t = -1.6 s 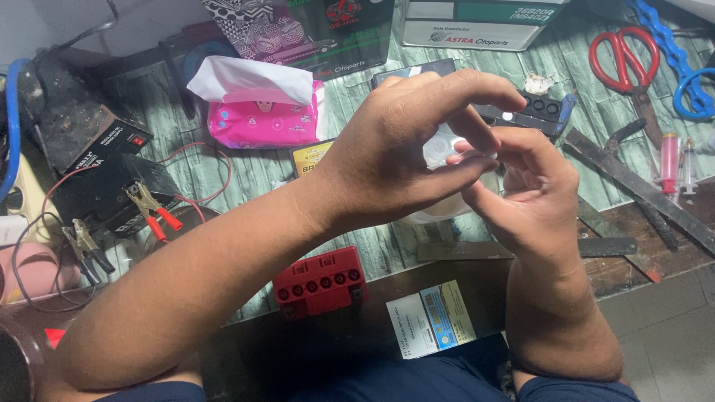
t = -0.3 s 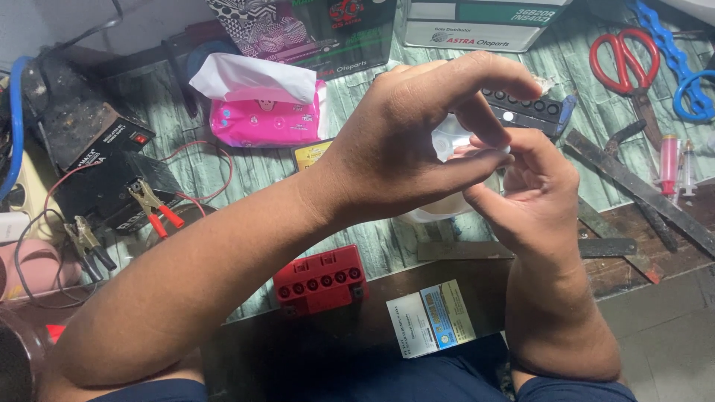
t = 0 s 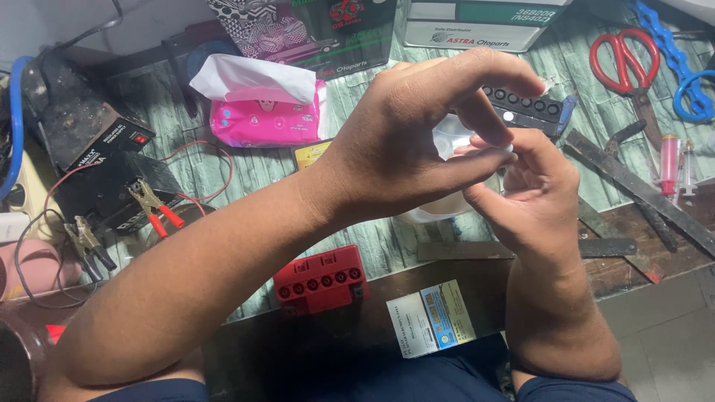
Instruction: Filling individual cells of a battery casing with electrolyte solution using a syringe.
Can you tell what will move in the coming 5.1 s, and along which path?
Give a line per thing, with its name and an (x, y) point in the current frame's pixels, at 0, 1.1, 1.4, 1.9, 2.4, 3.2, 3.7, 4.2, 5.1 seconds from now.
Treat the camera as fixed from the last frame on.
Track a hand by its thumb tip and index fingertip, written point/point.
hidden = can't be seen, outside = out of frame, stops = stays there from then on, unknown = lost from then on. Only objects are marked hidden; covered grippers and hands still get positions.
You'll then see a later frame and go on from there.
thin syringe with white plunger: (494, 152) (502, 147) (503, 145) (512, 141) (515, 138) (496, 152) (511, 154) (554, 185) (344, 266)
left hand: (505, 142)/(530, 95) (520, 141)/(534, 85) (516, 138)/(536, 82) (525, 130)/(549, 80) (539, 135)/(550, 80) (395, 212)/(374, 148) (265, 291)/(248, 259) (280, 336)/(266, 266) (296, 316)/(275, 265)
right hand: (462, 182)/(483, 141) (463, 180)/(481, 147) (464, 180)/(485, 151) (462, 178)/(483, 145) (461, 178)/(481, 148) (473, 169)/(501, 146) (511, 154)/(540, 142) (584, 233)/(558, 225) (356, 257)/(394, 250)

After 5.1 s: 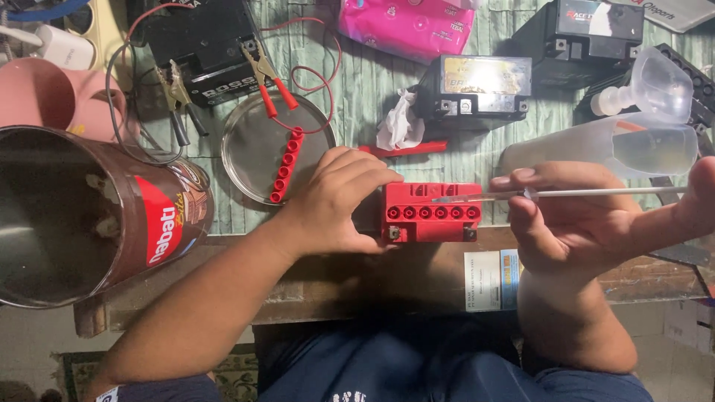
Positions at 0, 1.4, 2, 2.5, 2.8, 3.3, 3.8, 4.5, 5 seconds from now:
thin syringe with white plunger: (531, 195) (529, 202) (515, 206) (500, 216) (486, 217) (485, 214) stops
right hand: (519, 193)/(697, 179) (516, 197)/(687, 198) (505, 207)/(656, 205) (545, 216)/(521, 215) (470, 220)/(584, 239) (471, 216)/(582, 232) (470, 209)/(573, 233) (470, 208)/(566, 235) (471, 209)/(563, 235)

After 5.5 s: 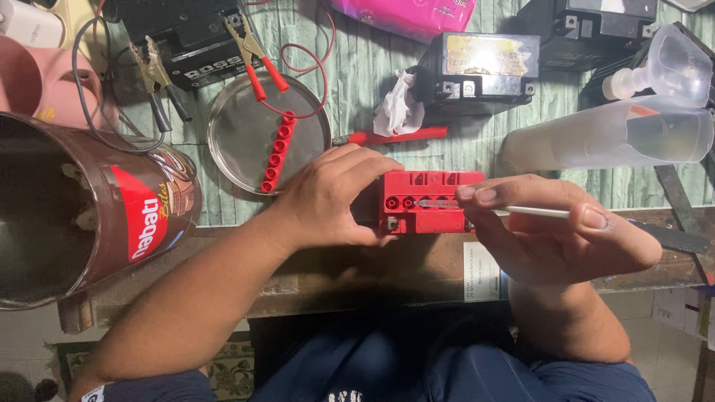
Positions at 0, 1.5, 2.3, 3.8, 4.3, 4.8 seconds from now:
right hand: (470, 200)/(575, 230) (471, 201)/(569, 224) (475, 204)/(567, 220) (479, 206)/(547, 211) (481, 208)/(542, 212) (481, 211)/(538, 211)

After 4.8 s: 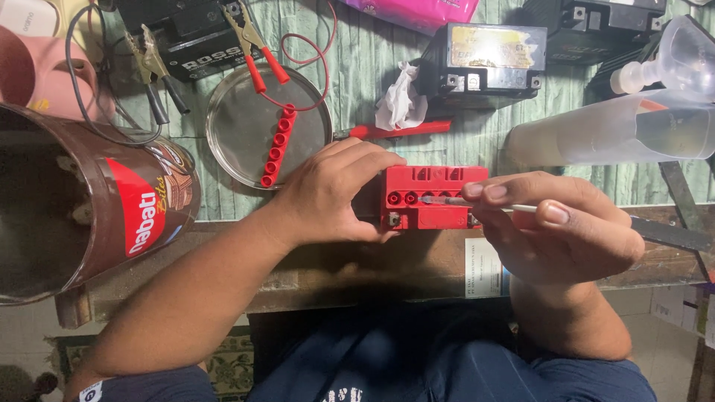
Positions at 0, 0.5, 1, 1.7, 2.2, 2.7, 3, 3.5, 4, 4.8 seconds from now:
thin syringe with white plunger: (480, 203) (479, 204) (477, 203) (475, 203) (473, 202) (472, 202) (470, 203) (463, 203) (462, 202) (479, 202)
right hand: (486, 207)/(546, 207) (487, 208)/(545, 208) (491, 208)/(535, 207) (488, 207)/(532, 209) (492, 212)/(531, 211) (492, 213)/(527, 211) (492, 213)/(525, 212) (486, 214)/(512, 212) (484, 214)/(508, 213) (508, 207)/(541, 211)

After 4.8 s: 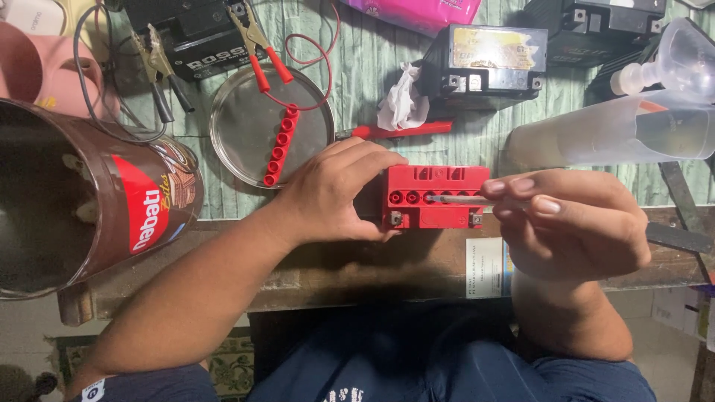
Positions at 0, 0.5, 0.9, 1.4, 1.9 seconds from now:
thin syringe with white plunger: (480, 200) outside outside outside outside
left hand: (404, 229)/(402, 166) (397, 237)/(407, 158) (417, 254)/(435, 184) (568, 351)/(545, 346) outside
right hand: (509, 205)/(542, 209) outside unknown

